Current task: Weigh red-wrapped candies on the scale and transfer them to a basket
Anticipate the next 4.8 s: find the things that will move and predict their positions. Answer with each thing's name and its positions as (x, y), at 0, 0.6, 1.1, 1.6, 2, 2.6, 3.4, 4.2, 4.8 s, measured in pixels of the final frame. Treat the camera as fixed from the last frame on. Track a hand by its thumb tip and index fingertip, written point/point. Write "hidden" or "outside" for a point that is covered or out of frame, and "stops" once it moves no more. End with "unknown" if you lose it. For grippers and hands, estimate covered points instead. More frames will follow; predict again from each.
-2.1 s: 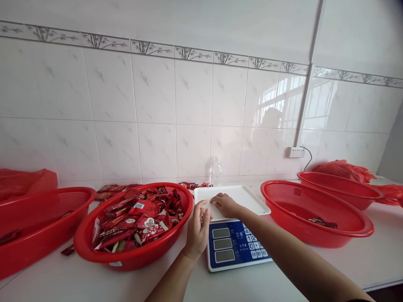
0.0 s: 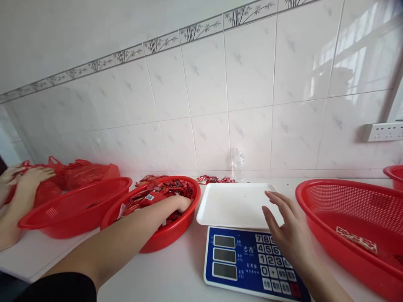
bunch of red and orange candy packets: hidden hidden hidden (187, 183) (211, 180) (238, 198) (241, 210) (235, 209) (235, 209)
right hand: (267, 209)/(264, 194) (276, 204)/(285, 184) (271, 205)/(273, 187) (269, 206)/(268, 190) (267, 207)/(266, 193) (264, 207)/(263, 193) (262, 209)/(257, 199) (273, 210)/(289, 187) (270, 212)/(279, 190)

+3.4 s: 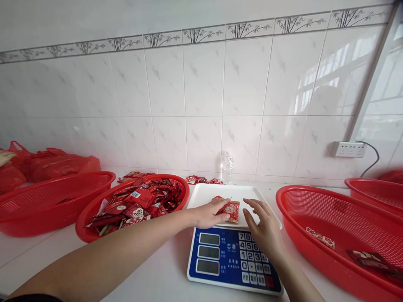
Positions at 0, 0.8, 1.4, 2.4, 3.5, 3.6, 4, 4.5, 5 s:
bunch of red and orange candy packets: (228, 211) (222, 209) (222, 209) (222, 209) (222, 209) (222, 209) (222, 209) (222, 209) (235, 204)
left hand: (230, 219)/(231, 200) (185, 186)/(187, 186) (182, 208)/(181, 204) (181, 190)/(181, 191) (254, 279)/(278, 288) unknown
right hand: (247, 210)/(243, 201) (256, 211)/(272, 191) (254, 213)/(263, 193) (253, 212)/(258, 196) (253, 209)/(254, 194) (254, 209)/(255, 194) (257, 211)/(260, 195) (257, 208)/(258, 193) (256, 207)/(255, 195)

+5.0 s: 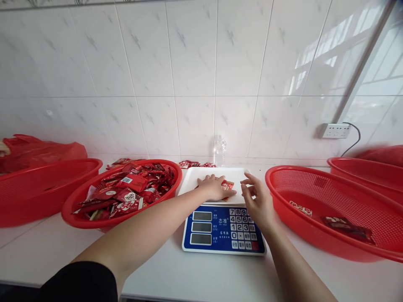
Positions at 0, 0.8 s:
left hand: (235, 193)/(225, 178) (223, 181)/(221, 175)

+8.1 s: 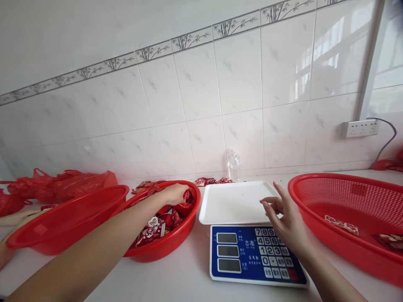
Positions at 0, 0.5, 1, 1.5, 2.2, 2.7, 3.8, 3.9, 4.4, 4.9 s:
large red packet with yellow print: (187, 199) (204, 188) (233, 208) (238, 206) (240, 207) (249, 212) (243, 208) (243, 209) stops
small dark red candy: hidden (200, 172) (232, 195) (241, 196) stops
left hand: (184, 202)/(187, 197) (205, 181)/(201, 178) (232, 198)/(228, 193) (250, 222)/(244, 195) (241, 214)/(245, 202) (249, 213)/(255, 213) (230, 204)/(231, 196) (230, 203)/(230, 196) unknown
right hand: (266, 204)/(274, 183) (266, 205)/(272, 184) (265, 203)/(270, 184) (265, 205)/(269, 185) (265, 205)/(269, 185) (259, 208)/(256, 193) (250, 217)/(244, 213) (250, 218)/(245, 213) (249, 219)/(244, 211) (247, 223)/(241, 213)

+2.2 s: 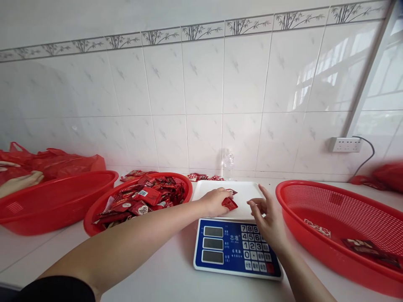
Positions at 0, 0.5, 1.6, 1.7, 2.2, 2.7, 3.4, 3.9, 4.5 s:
large red packet with yellow print: (229, 204) (238, 210) (232, 205) (232, 206) (232, 207) (229, 207) (232, 209) stops
left hand: (229, 211)/(235, 200) (238, 210)/(243, 210) (220, 200)/(222, 193) (220, 200)/(220, 193) unknown
right hand: (253, 204)/(259, 186) (247, 206)/(246, 192) (238, 214)/(233, 210) (238, 215)/(233, 210) (237, 215)/(233, 208) (234, 219)/(230, 210) (257, 205)/(266, 188) (257, 206)/(264, 191) (257, 207)/(264, 192)

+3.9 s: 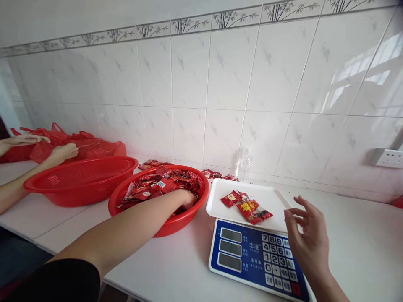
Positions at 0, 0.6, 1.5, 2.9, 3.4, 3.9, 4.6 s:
left hand: (198, 208)/(195, 206) (196, 192)/(196, 190) (192, 208)/(195, 204) (192, 208)/(197, 200) (190, 200)/(196, 194) (192, 207)/(198, 203) (195, 188)/(202, 178)
right hand: (286, 213)/(297, 198) (285, 214)/(295, 199) (283, 213)/(290, 197) (279, 214)/(284, 198) (280, 214)/(284, 198) (280, 214)/(283, 199) (298, 215)/(333, 202)

